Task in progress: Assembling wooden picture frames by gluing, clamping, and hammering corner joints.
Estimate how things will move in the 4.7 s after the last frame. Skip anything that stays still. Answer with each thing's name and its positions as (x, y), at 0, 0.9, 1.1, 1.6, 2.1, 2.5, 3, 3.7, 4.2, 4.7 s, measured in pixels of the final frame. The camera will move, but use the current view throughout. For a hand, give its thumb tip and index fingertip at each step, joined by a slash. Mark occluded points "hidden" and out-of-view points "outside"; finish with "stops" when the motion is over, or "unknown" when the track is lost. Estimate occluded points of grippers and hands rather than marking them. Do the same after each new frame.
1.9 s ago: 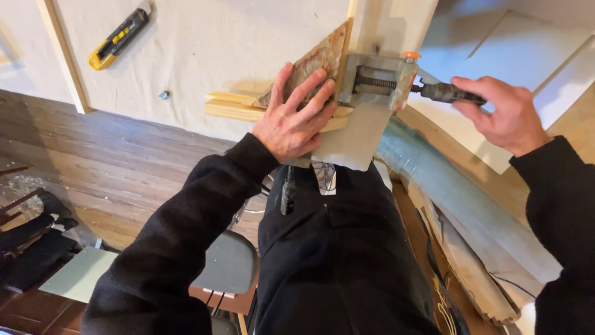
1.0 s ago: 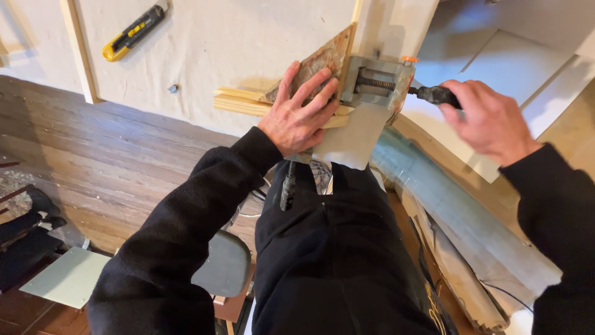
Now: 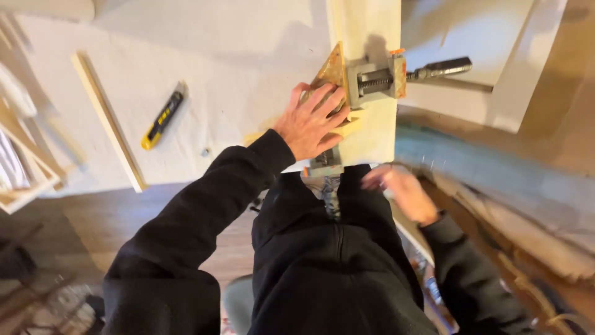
short mitred wooden frame strip: (274, 141) (274, 141) (274, 141) (338, 127) (292, 137) (285, 137) (277, 139) (275, 139) (270, 135) (270, 133)
left hand: (339, 140)/(344, 106) (332, 134)/(340, 104) (330, 126)/(339, 104) (329, 129)/(344, 108) (249, 130)/(260, 117) (251, 135)/(262, 127) (252, 136)/(262, 126) (252, 136)/(261, 124) stops
right hand: (386, 176)/(370, 180) (322, 201)/(329, 193) (329, 206)/(320, 206) (329, 154)/(347, 134) (329, 153)/(346, 132) (331, 150)/(340, 132) (328, 152)/(332, 132) (330, 151)/(335, 134) (340, 120)/(350, 122) (339, 118)/(349, 120)

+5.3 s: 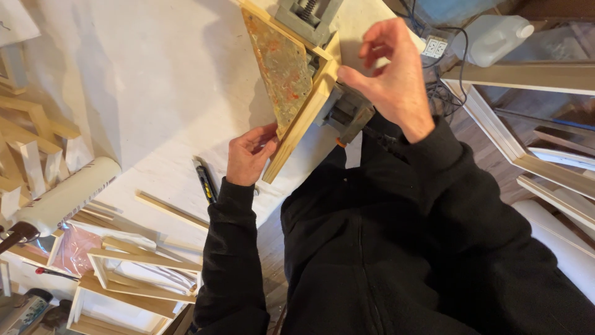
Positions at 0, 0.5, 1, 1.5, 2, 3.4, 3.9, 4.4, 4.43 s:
black clamp screw handle: hidden (396, 151) (396, 151) (396, 151) (396, 151) (395, 149) (387, 144) (381, 143) (380, 142)
right hand: (343, 72)/(368, 43) (373, 40)/(396, 20) (343, 85)/(327, 63) (353, 89)/(332, 65) (401, 102)/(411, 68) (405, 143)/(392, 152) (380, 152)/(386, 134) (384, 141)/(383, 131) (381, 131)/(381, 118)

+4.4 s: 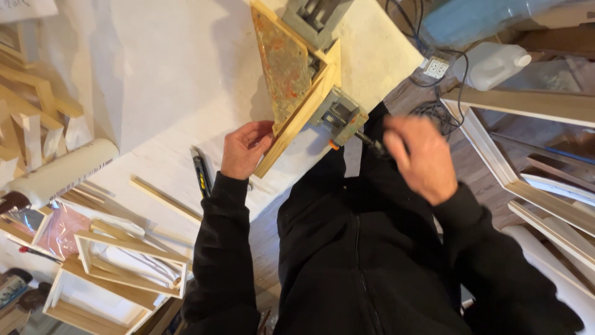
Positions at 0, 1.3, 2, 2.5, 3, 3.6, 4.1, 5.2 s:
black clamp screw handle: (379, 149) hidden (394, 163) (394, 163) (398, 170) (399, 156) (391, 162) (391, 162)
short mitred wooden frame strip: (296, 120) (297, 121) (305, 124) (295, 135) stops
left hand: (271, 137)/(272, 124) (272, 136)/(273, 123) (275, 134)/(278, 121) (244, 174)/(231, 169) (396, 162)/(406, 168) (400, 148)/(401, 153) (269, 209)/(252, 218) (296, 275)/(299, 263)
right hand: (385, 138)/(386, 125) (343, 89)/(354, 42) (391, 63)/(414, 36) (432, 52)/(435, 46) (415, 1)/outside outside outside (296, 279)/(281, 283)

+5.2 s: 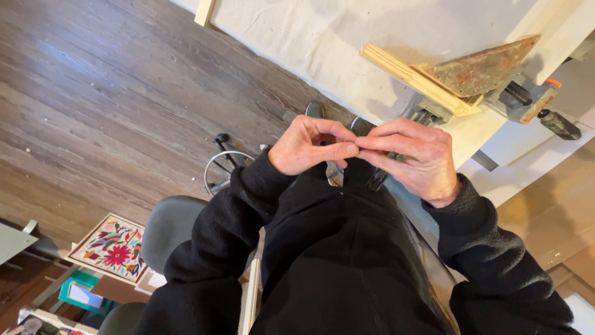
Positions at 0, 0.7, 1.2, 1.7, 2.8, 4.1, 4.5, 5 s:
small metal cluster of nails: hidden (360, 156) (331, 100) (306, 53) (340, 63) stops
small nail: hidden (368, 155) (386, 137) (392, 137) (461, 164) (542, 125) (541, 122) hidden
left hand: (351, 150)/(357, 147) (359, 154)/(368, 150) (317, 79)/(316, 69) (311, 55)/(308, 37) (458, 164)/(468, 158) (529, 134)/(540, 124) (531, 133)/(538, 125) (536, 132)/(541, 128)
right hand: (364, 153)/(361, 138) (371, 162)/(379, 152) (395, 139)/(396, 148) (403, 138)/(403, 143) (464, 168)/(461, 175) (553, 128)/(551, 123) (558, 123)/(560, 118) unknown

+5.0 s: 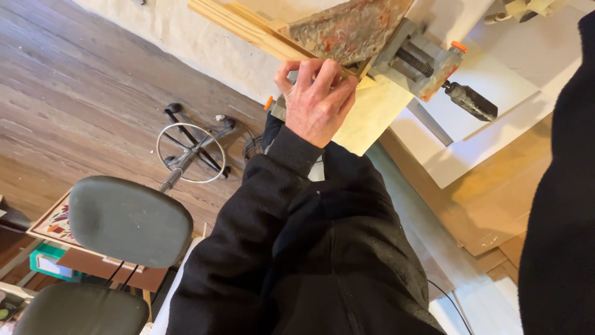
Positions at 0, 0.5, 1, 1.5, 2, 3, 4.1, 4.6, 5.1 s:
wooden-handled hammer: hidden (576, 67) (407, 144) (396, 147) (390, 146) (399, 147) (388, 134) (395, 148) (372, 131)
left hand: (353, 88)/(352, 83) (353, 90)/(352, 82) (353, 91)/(350, 88) (351, 91)/(350, 87) (351, 92)/(349, 87) (347, 86)/(347, 86) (341, 82)/(365, 8) stops

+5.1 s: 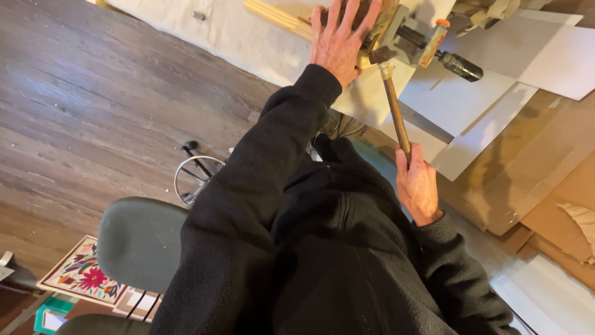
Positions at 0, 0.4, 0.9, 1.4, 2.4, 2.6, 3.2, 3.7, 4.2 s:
black clamp screw handle: (462, 67) (462, 67) (462, 67) (462, 67) (462, 67) (462, 67) (453, 51) (458, 41) (460, 56)
black clamp screw handle: hidden hidden hidden hidden hidden (312, 126) (309, 126) (311, 131) (306, 137)
wooden-handled hammer: (393, 104) (396, 108) (413, 105) (439, 117) (523, 0) outside hidden hidden hidden
left hand: (359, 68)/outside (360, 69)/outside (362, 67)/outside (370, 67)/(380, 1) (359, 79)/(364, 50) (287, 110)/(294, 112) (323, 118)/(308, 134) (326, 132)/(315, 141) (314, 138)/(305, 132)
right hand: (401, 152)/(404, 148) (404, 154)/(406, 152) (407, 155)/(409, 149) (412, 159)/(414, 151) (529, 53)/(539, 45) outside (437, 83)/(427, 72) (443, 62)/(456, 49) (471, 54)/(462, 73)

